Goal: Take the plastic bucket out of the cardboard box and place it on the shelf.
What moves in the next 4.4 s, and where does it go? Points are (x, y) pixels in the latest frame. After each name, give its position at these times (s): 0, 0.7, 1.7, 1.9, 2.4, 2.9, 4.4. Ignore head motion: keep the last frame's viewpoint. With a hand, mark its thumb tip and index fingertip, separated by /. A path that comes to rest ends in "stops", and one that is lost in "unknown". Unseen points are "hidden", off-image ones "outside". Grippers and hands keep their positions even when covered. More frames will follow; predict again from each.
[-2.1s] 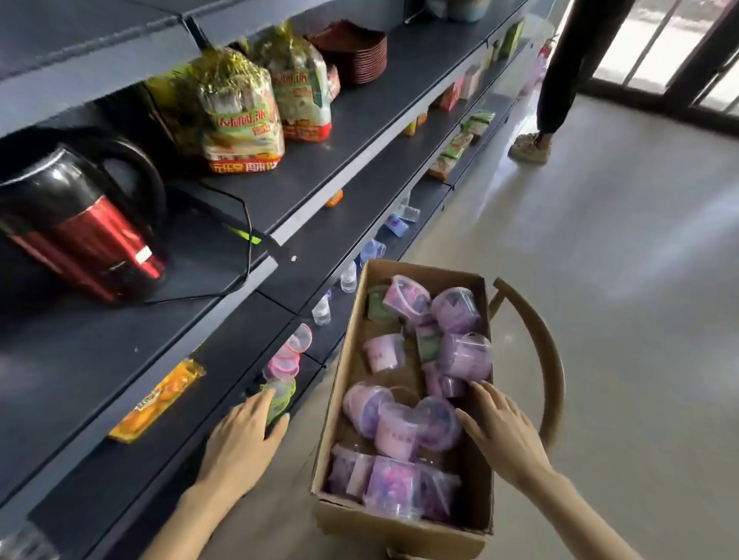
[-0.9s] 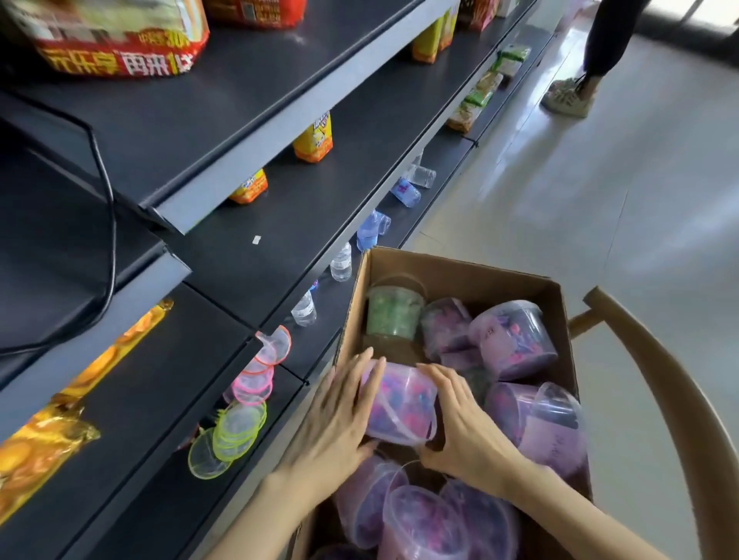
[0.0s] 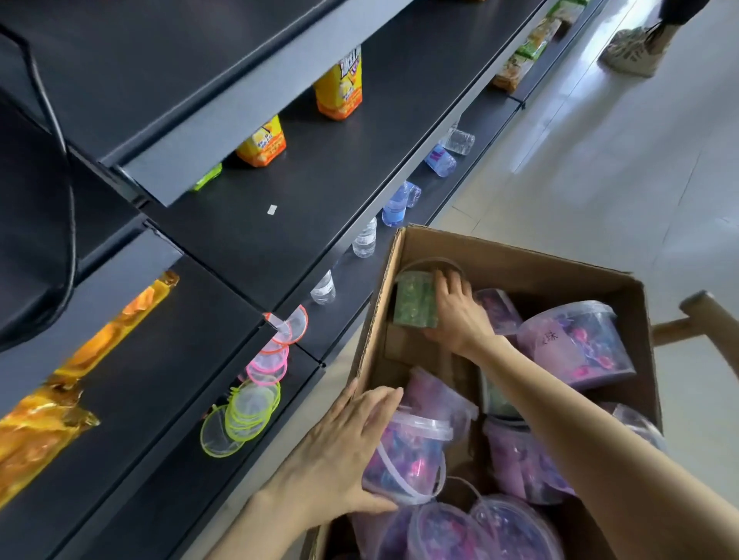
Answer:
clear bucket of green pods: (418, 299) (447, 419) (418, 440) (420, 440) (369, 399) (368, 398) hidden
clear bucket of green pods: (498, 395) (498, 395) (498, 395) (498, 395) (513, 388) (508, 376) hidden
clear bucket of pink and purple pods: (406, 455) (417, 502) (417, 502) (417, 502) (417, 502) (417, 502) hidden
clear bucket of pink and purple pods: (575, 344) (575, 344) (584, 350) (571, 344) (460, 352) (460, 352) hidden
left hand: (403, 519)/(393, 395) (441, 484)/(440, 343) (416, 531)/(390, 371) (416, 531)/(399, 375) (379, 491)/(345, 338) (380, 483)/(341, 334) unknown
right hand: (421, 326)/(438, 265) (459, 491)/(488, 376) (553, 375)/(629, 305) (539, 372)/(609, 307) (491, 349)/(547, 319) (484, 388)/(541, 352) unknown

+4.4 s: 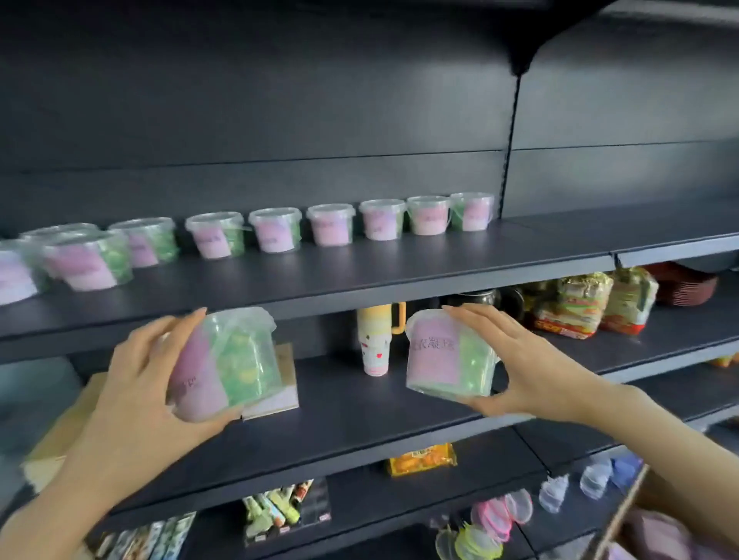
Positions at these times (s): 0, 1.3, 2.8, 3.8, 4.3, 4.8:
clear bucket of green pods: (225, 361) outside (237, 245) (239, 245) (239, 245) hidden
clear bucket of green pods: (451, 354) (173, 256) (184, 255) (184, 255) (184, 255) hidden
left hand: (242, 421)/(214, 305) outside (84, 251)/(83, 244) (65, 290)/(55, 274) (244, 356)/(238, 328) (409, 462)/(404, 427)
right hand: (460, 406)/(442, 308) (195, 266)/(158, 233) (223, 254)/(249, 216) (330, 299)/(363, 272) (615, 448)/(628, 411) outside

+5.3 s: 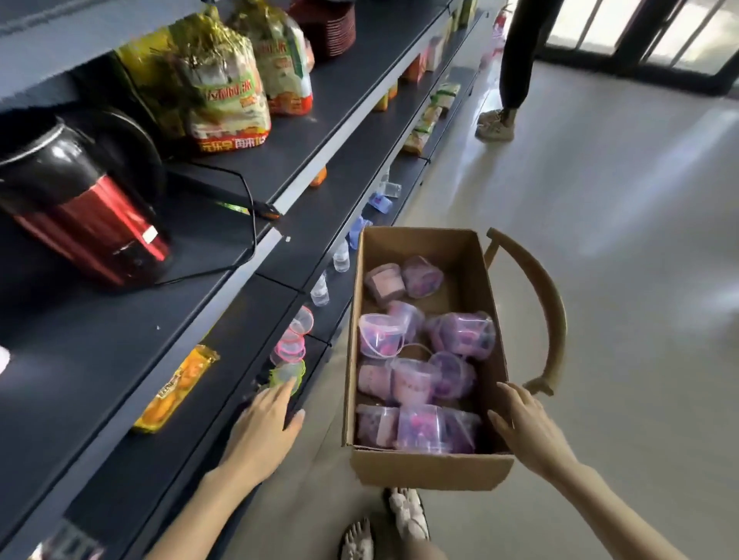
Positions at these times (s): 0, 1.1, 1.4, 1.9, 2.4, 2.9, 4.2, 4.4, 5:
clear bucket of pink and purple pods: (381, 335) (381, 335) (381, 335) (381, 335) (381, 335) (381, 335) (214, 86) outside hidden
clear bucket of pink and purple pods: (464, 335) (459, 339) (457, 338) (385, 334) (319, 337) (295, 354) hidden hidden hidden
left hand: (303, 400)/(291, 363) (389, 348)/(380, 329) (402, 352)/(392, 330) (386, 358)/(366, 301) (336, 359)/(303, 315) (311, 385)/(275, 337) unknown
right hand: (489, 410)/(499, 380) (450, 337)/(469, 318) (452, 345)/(478, 307) (400, 365)/(399, 298) (377, 361)/(375, 318) (379, 336)/(376, 319) (267, 12)/(196, 36) outside unknown

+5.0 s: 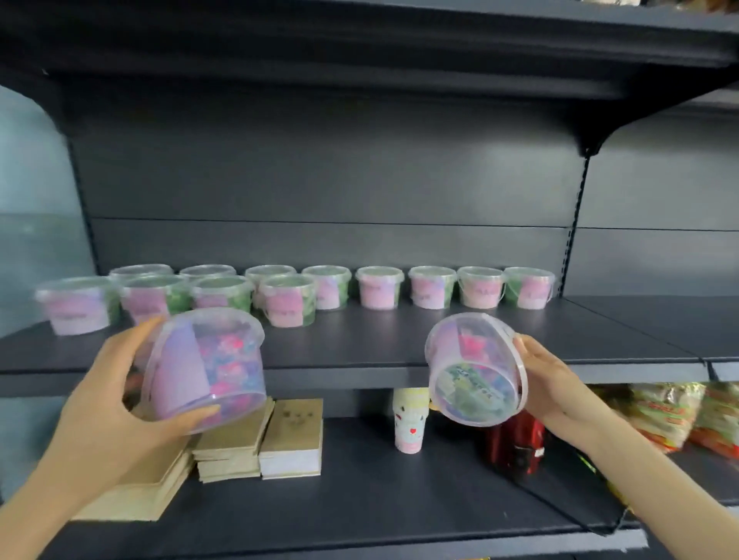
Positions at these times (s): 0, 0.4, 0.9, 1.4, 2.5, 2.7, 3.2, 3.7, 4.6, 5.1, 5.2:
clear bucket of pink and purple pods: (476, 368) (375, 302) (363, 305) (338, 307) (348, 303) stops
clear bucket of pink and purple pods: (204, 368) (116, 356) (153, 349) (198, 332) (216, 320) (228, 315) (279, 325) (307, 335) (411, 301) stops
left hand: (219, 414)/(174, 322) (127, 409)/(83, 312) (143, 394)/(128, 306) (195, 370)/(176, 297) (218, 354)/(199, 283) (232, 347)/(209, 276) (279, 348)/(258, 265) (295, 362)/(290, 291) (293, 295)/(302, 281) (271, 300)/(278, 288) (264, 306)/(270, 293)
right hand: (509, 338)/(489, 344) (392, 280)/(391, 276) (371, 299)/(361, 286) (376, 283)/(365, 264) (356, 300)/(353, 285) (347, 298)/(342, 277) (271, 327)/(294, 288) (311, 332)/(330, 301) (400, 313)/(424, 286) (429, 307)/(446, 282) (434, 309)/(450, 285)

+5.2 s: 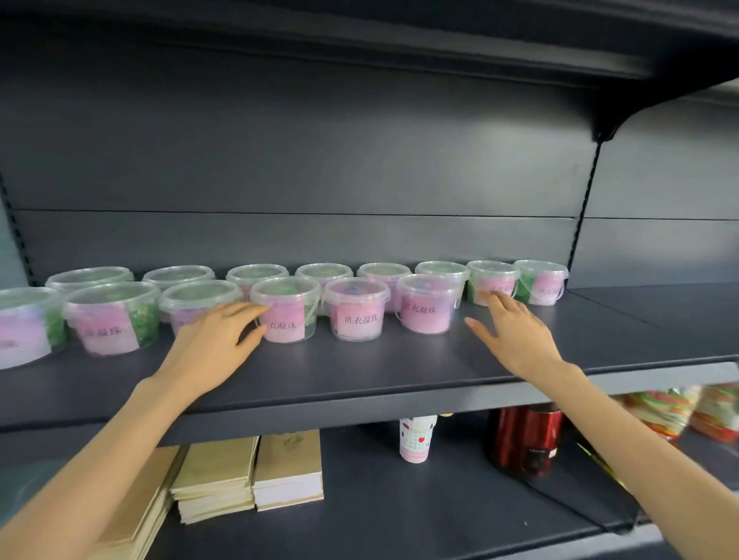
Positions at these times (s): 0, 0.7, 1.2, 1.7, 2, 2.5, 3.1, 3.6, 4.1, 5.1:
clear bucket of pink and purple pods: hidden outside outside outside outside outside outside outside outside (354, 386)
clear bucket of pink and purple pods: hidden outside outside outside outside outside outside outside outside (647, 375)
left hand: (264, 324)/(269, 305) (360, 491)/(334, 442) outside outside outside outside outside outside outside (414, 437)/(333, 324)
right hand: (468, 318)/(482, 288) outside outside outside outside outside outside outside outside (680, 347)/(658, 353)

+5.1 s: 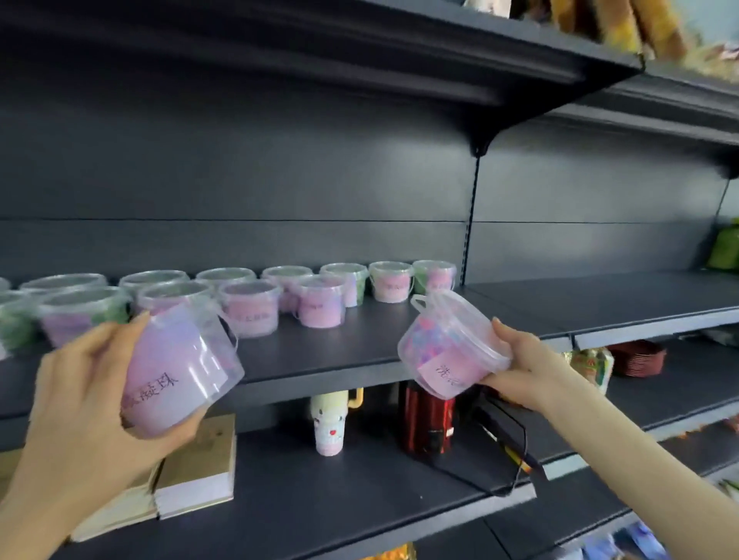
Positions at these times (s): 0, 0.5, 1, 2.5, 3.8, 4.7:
clear bucket of pink and purple pods: (179, 365) (207, 318) (227, 286) (443, 296) (432, 290) hidden
clear bucket of pink and purple pods: (453, 344) (403, 280) (381, 293) (382, 294) (382, 294) hidden
right hand: (483, 321)/(466, 327) (420, 262)/(413, 267) (395, 272)/(392, 275) (450, 322)/(456, 277) (535, 391)/(547, 375) outside

